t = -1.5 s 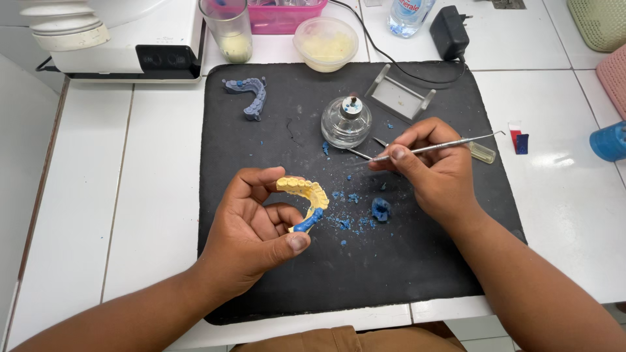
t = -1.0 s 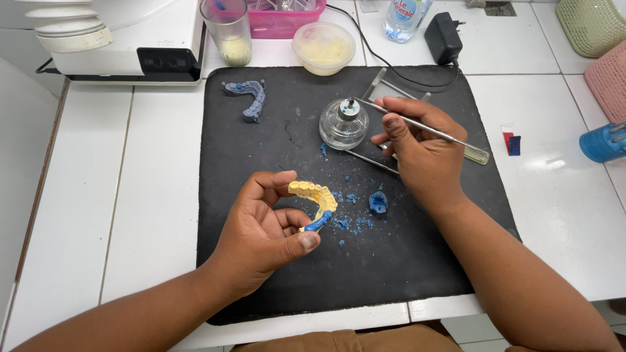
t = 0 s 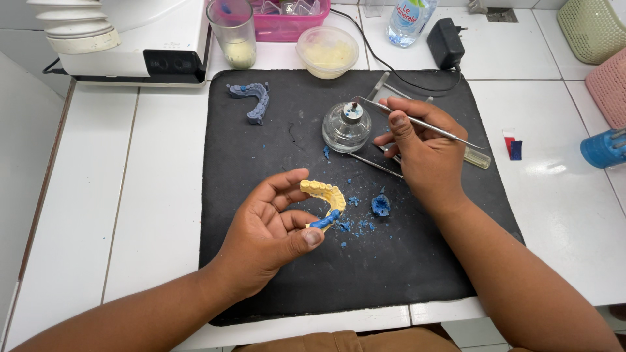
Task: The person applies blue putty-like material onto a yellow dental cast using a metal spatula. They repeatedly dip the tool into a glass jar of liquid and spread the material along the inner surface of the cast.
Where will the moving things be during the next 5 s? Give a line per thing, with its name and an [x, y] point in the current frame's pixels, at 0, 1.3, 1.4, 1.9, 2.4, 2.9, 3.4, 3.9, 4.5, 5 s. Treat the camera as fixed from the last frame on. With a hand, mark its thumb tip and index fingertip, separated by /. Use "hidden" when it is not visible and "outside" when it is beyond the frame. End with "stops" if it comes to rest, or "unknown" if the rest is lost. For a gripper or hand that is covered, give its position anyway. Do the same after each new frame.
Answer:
yellow dental cast with blue wax: [330, 202] [317, 195] [321, 196] [314, 197] [312, 196] [312, 196] [312, 196] [324, 208] [329, 217] [330, 219]
double-ended metal wax spatula: [420, 122] [488, 165] [474, 143] [418, 122] [418, 121] [423, 119] [428, 122] [434, 209] [441, 244] [441, 242]
left hand: [317, 230]/[306, 175] [299, 213]/[296, 170] [301, 210]/[300, 171] [292, 201]/[302, 180] [284, 192]/[303, 182] [282, 190]/[305, 183] [284, 190]/[307, 183] [293, 200]/[323, 197] [305, 215]/[322, 202] [308, 218]/[325, 203]
right hand: [394, 114]/[388, 102] [431, 166]/[427, 157] [433, 136]/[426, 130] [387, 114]/[381, 100] [388, 113]/[382, 100] [396, 111]/[388, 99] [397, 113]/[391, 101] [396, 214]/[400, 203] [382, 238]/[390, 229] [379, 234]/[384, 225]

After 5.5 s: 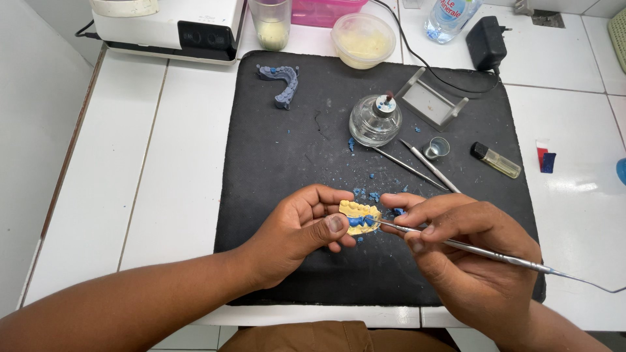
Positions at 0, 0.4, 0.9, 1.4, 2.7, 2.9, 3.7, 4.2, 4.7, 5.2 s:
yellow dental cast with blue wax: [360, 218] [361, 218] [361, 219] [361, 219] [362, 219] [362, 219] [351, 210] [354, 212] stops
double-ended metal wax spatula: [489, 254] [489, 255] [487, 260] [488, 262] [490, 264] [492, 263] [482, 182] [471, 180] [482, 188] [481, 145]
right hand: [416, 240]/[424, 230] [419, 240]/[426, 229] [412, 242]/[417, 234] [411, 244]/[416, 233] [416, 248]/[419, 238] [413, 248]/[419, 240] [434, 198]/[439, 197] [425, 196]/[430, 194] [431, 200]/[439, 200] [434, 132]/[440, 122]

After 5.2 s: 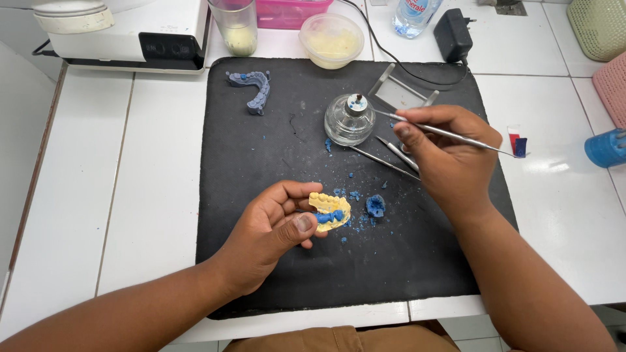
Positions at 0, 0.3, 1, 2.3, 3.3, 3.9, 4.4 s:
double-ended metal wax spatula: [445, 134] [423, 119] [424, 120] [448, 250] stops
right hand: [400, 124]/[406, 114] [387, 111]/[389, 93] [385, 111]/[387, 96] [387, 243]/[391, 231] [383, 245]/[386, 236] stops

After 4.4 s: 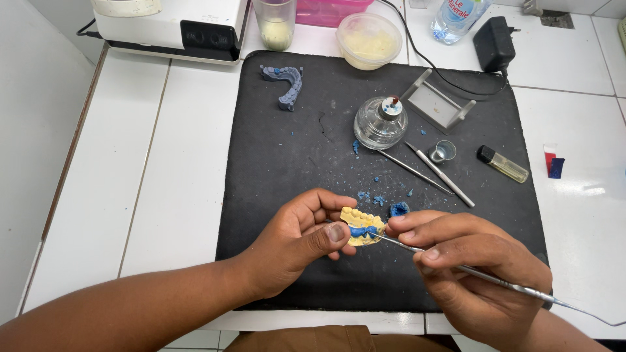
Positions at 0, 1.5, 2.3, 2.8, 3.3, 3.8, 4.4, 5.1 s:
yellow dental cast with blue wax: [364, 227] [377, 250] [356, 218] [362, 221] stops
double-ended metal wax spatula: [490, 279] [505, 285] [478, 202] [466, 203] [484, 207] [475, 207] [475, 198] [472, 199]
lump of blue wax: [399, 209] [399, 209] [402, 217] [404, 218] [404, 234] [392, 233] stops
left hand: [342, 223]/[354, 207] [352, 301]/[355, 212] [342, 244]/[334, 190] [348, 256]/[338, 192] stops
right hand: [418, 263]/[422, 256] [462, 278]/[473, 278] [436, 212]/[437, 208] [426, 216]/[427, 213] [438, 220]/[445, 217] [428, 223]/[435, 221] [431, 217]/[437, 217] [432, 212]/[437, 211]

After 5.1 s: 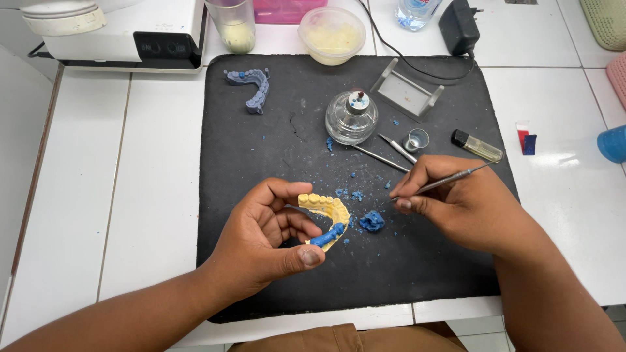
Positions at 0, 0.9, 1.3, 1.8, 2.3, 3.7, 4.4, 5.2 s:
double-ended metal wax spatula: [440, 182] [439, 120] [431, 121] [432, 122] [452, 131] [460, 172] [429, 117] [429, 116]
left hand: [319, 252]/[311, 191] [323, 253]/[315, 197] [321, 254]/[314, 197] [320, 246]/[316, 195] [310, 235]/[309, 189] [306, 229]/[306, 187] [313, 234]/[313, 191] [309, 231]/[311, 192]
right hand: [404, 199]/[407, 198] [413, 113]/[407, 103] [406, 115]/[400, 101] [406, 115]/[400, 101] [418, 133]/[411, 127] [424, 192]/[425, 190] [405, 111]/[400, 99] [408, 110]/[402, 99]

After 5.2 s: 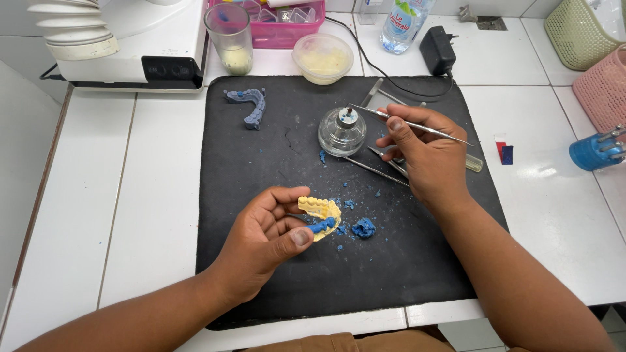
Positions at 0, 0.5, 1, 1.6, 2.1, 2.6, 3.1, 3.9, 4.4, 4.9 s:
yellow dental cast with blue wax: [325, 215] [321, 212] [327, 221] [330, 225] [334, 226] [337, 228] stops
double-ended metal wax spatula: [412, 125] [412, 127] [424, 215] [434, 247] [446, 248] [455, 247] [454, 251] [453, 254] [456, 256] [471, 244]
left hand: [306, 228]/[308, 196] [297, 217]/[309, 196] [291, 223]/[323, 206] [300, 236]/[325, 208] [305, 238]/[327, 208] [306, 241]/[331, 209] stops
right hand: [393, 119]/[387, 110] [393, 121]/[386, 111] [411, 218]/[420, 207] [398, 242]/[424, 237] [396, 240]/[423, 239] [403, 241]/[432, 238] [403, 243]/[431, 242] [400, 246]/[426, 245] [400, 250]/[427, 247] [427, 245]/[448, 237]

